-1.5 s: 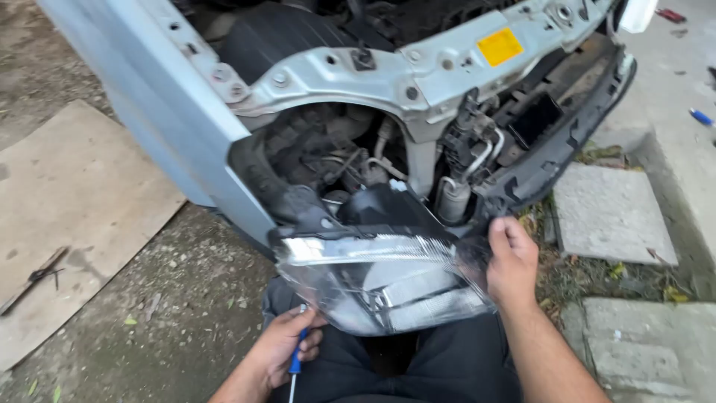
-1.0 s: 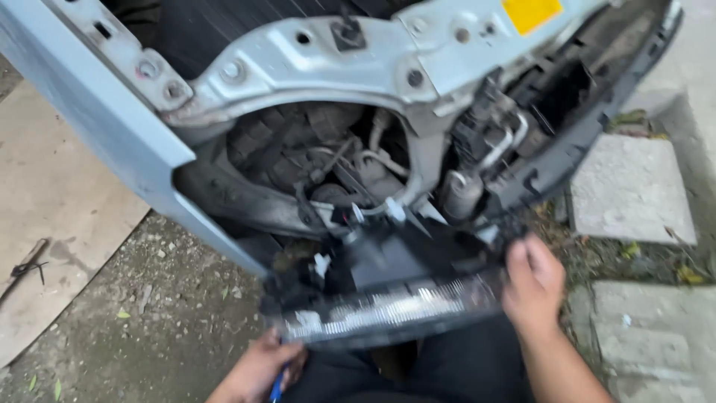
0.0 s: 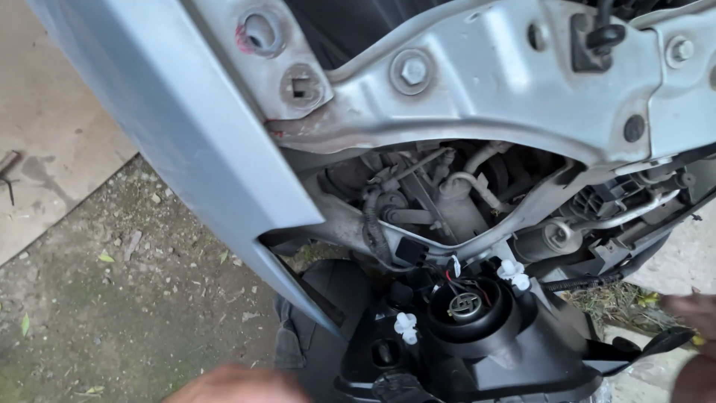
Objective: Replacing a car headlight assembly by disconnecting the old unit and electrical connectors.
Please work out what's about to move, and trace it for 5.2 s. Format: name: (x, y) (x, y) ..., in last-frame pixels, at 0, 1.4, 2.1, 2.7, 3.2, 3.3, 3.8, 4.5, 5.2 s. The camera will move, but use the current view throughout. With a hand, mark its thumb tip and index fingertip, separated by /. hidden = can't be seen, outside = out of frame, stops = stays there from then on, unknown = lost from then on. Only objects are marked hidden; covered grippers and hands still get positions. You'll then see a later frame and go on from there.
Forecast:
headlight assembly with black housing: (481, 341) (473, 391) outside outside outside outside outside outside outside
blue-handled screwdriver: hidden hidden outside outside outside outside outside (671, 399) (666, 401)
left hand: outside outside (611, 309)/(579, 297) (428, 298)/(448, 300) (441, 302)/(449, 296) (438, 305)/(453, 297) (434, 312)/(461, 307) (436, 292)/(443, 290) (440, 287)/(433, 284)
right hand: (703, 330)/(653, 296) outside outside outside outside/(669, 396) outside/(661, 391) outside/(652, 379) outside/(607, 373) outside/(601, 376)

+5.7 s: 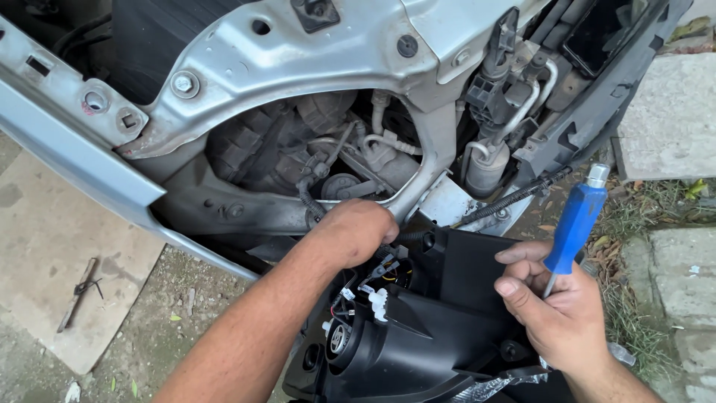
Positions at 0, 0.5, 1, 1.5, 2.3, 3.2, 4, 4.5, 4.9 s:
headlight assembly with black housing: (434, 325) (433, 326) (434, 325) (435, 325) (431, 327) (420, 331) (411, 339) stops
left hand: (376, 245)/(370, 246) (372, 245)/(375, 243) (376, 253)/(375, 248) (373, 255)/(394, 249) (334, 235)/(337, 235) (331, 277)/(339, 279) (280, 343)/(299, 308) (313, 341)/(325, 311) (314, 337)/(329, 301)

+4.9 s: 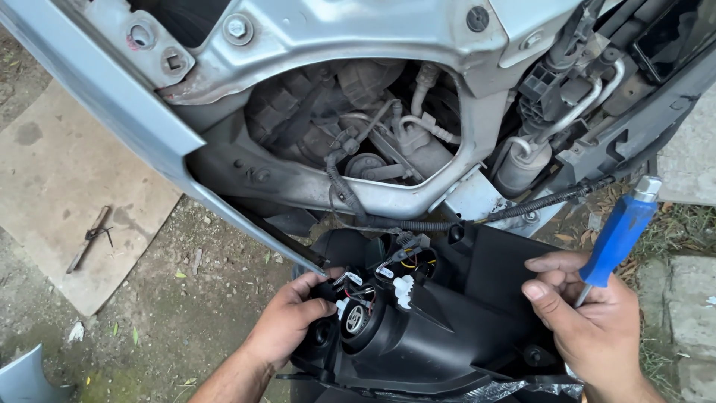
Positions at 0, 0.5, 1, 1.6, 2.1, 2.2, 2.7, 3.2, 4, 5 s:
blue-handled screwdriver: (599, 269) (598, 270) (589, 267) (586, 272) (581, 276) (581, 275) (583, 264) (581, 262) (582, 270) (576, 268)
left hand: (326, 311)/(344, 278) (323, 300)/(335, 272) (325, 225)/(330, 220) (357, 216)/(350, 214) (374, 218)/(375, 218) (373, 214)/(373, 215) (387, 231)/(382, 232) (378, 228)/(378, 227) (304, 184)/(306, 188) (337, 187)/(341, 176)
right hand: (532, 290)/(537, 266) (531, 292)/(536, 268) (527, 290)/(530, 267) (519, 297)/(525, 274) (515, 296)/(520, 276) (515, 296)/(520, 275) (518, 288)/(522, 268) (518, 286)/(522, 268) (518, 292)/(522, 274) (514, 291)/(517, 273)

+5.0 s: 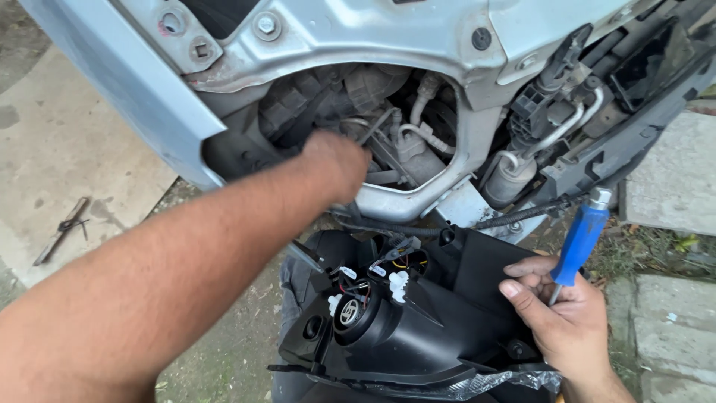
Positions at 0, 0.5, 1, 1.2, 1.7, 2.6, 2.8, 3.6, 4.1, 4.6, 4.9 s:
headlight assembly with black housing: (421, 316) (422, 315) (441, 318) stops
blue-handled screwdriver: (567, 269) (574, 278) (558, 217) (490, 186) (402, 172) (401, 182) (402, 182) (386, 171) (382, 168) (378, 164) (362, 176)
left hand: (342, 185)/(346, 176) (388, 233)/(407, 227) (414, 238)/(394, 244) (395, 248)/(404, 229) (405, 244)/(407, 236) (406, 241)/(406, 233) (405, 241)/(406, 234) (405, 243)/(400, 234) stops
right hand: (509, 290)/(513, 273) (514, 296)/(518, 270) (548, 229)/(528, 220) (479, 202)/(470, 187) (386, 160)/(386, 163) (380, 166)/(374, 167) (384, 163)/(378, 163) (374, 157)/(366, 159) (352, 151)/(354, 184) (355, 152)/(358, 169) (339, 162)/(351, 185)

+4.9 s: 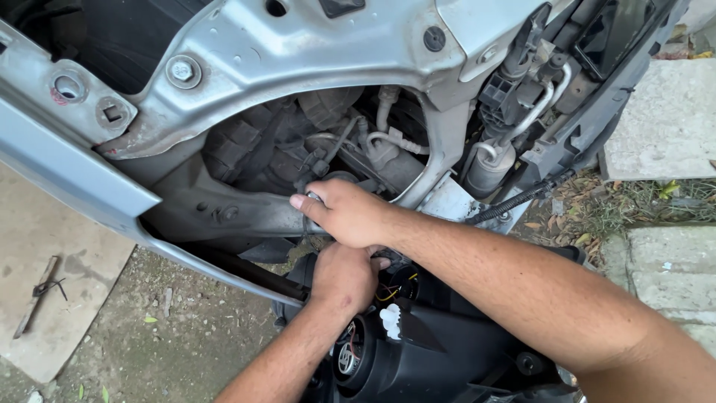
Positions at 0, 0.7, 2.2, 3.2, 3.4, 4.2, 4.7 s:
blue-handled screwdriver: (327, 209) (325, 200) hidden (372, 189) (379, 183) (350, 224) (350, 227)
grey wiring harness connector: (389, 257) (387, 257) (393, 254) (389, 241) (377, 227) (302, 232) (302, 235)
left hand: (384, 266)/(375, 256) (383, 268)/(379, 258) (385, 262)/(381, 257) (376, 245)/(378, 241) (365, 240)/(365, 228) (283, 235)/(300, 210) (284, 236)/(299, 209)
right hand: (299, 201)/(317, 219) (301, 193)/(317, 213) (326, 169)/(313, 188) (379, 142)/(348, 150) (381, 138)/(356, 143) (318, 265)/(299, 197) (314, 266)/(296, 199)

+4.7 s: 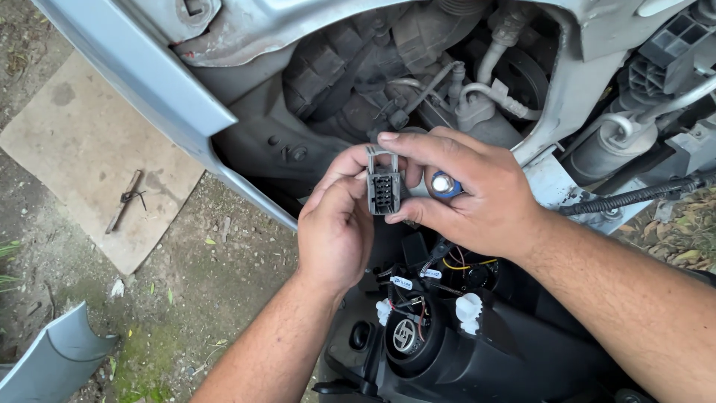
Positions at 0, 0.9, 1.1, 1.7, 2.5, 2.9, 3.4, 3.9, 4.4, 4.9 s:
blue-handled screwdriver: (445, 187) (443, 190) (444, 189) (446, 179) (452, 154) (447, 159) (442, 155) (469, 137) (466, 142) (472, 138)
grey wiring harness connector: (384, 187) (383, 187) (384, 186) (406, 169) (411, 134) (409, 136) (400, 138) (413, 147) (415, 148) (422, 143)
left hand: (362, 186)/(385, 156) (361, 186)/(383, 155) (363, 186)/(384, 157) (389, 183)/(386, 143) (382, 178)/(392, 160) (387, 176)/(396, 150) (382, 181)/(383, 154) (392, 182)/(382, 172) (389, 180)/(379, 172) (397, 184)/(381, 151)
right hand: (391, 225)/(389, 143) (387, 222)/(388, 142) (387, 222)/(389, 141) (400, 208)/(402, 123) (429, 133)/(404, 97) (429, 122)/(396, 114) (423, 129)/(392, 113) (422, 172)/(410, 111) (425, 166)/(408, 111) (434, 155)/(419, 97)

